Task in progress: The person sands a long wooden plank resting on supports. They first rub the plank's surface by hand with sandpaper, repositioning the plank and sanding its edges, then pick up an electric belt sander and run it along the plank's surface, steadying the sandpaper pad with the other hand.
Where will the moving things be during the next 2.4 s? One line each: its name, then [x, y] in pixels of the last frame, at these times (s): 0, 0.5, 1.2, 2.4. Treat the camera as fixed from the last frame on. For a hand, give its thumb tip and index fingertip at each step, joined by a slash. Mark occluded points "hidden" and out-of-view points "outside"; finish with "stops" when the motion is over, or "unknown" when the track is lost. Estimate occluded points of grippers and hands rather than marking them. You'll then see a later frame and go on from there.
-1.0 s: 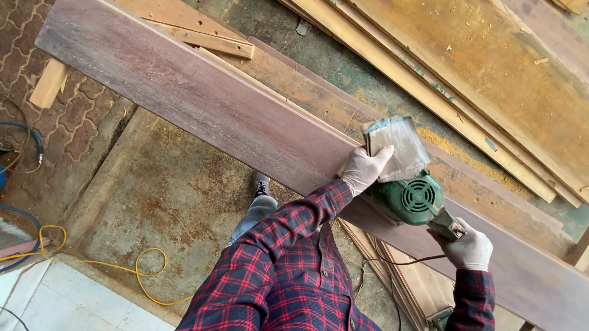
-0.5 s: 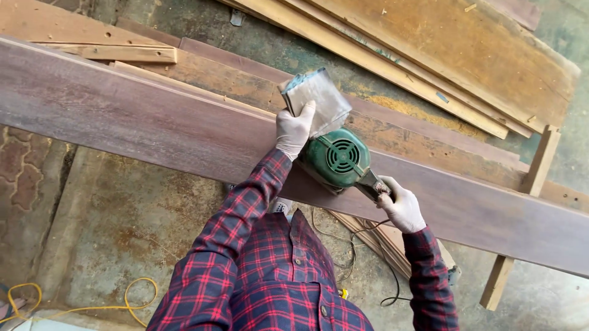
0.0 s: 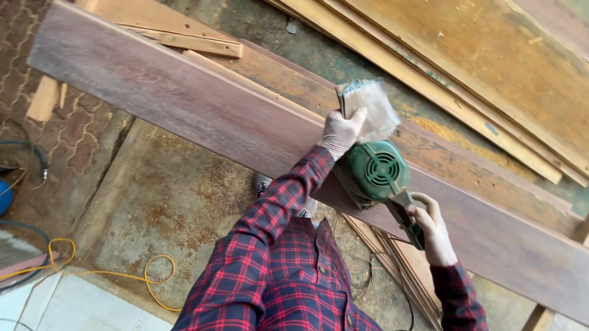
folded gray sandpaper pad: [368, 109] [374, 114] [351, 121] [242, 158]
left hand: [364, 109]/[362, 117] [368, 114]/[364, 131] [347, 125]/[344, 128] [237, 161]/[240, 167]
right hand: [415, 209]/[410, 197] [400, 221]/[411, 207] [395, 214]/[408, 198] [416, 167]/[423, 170]

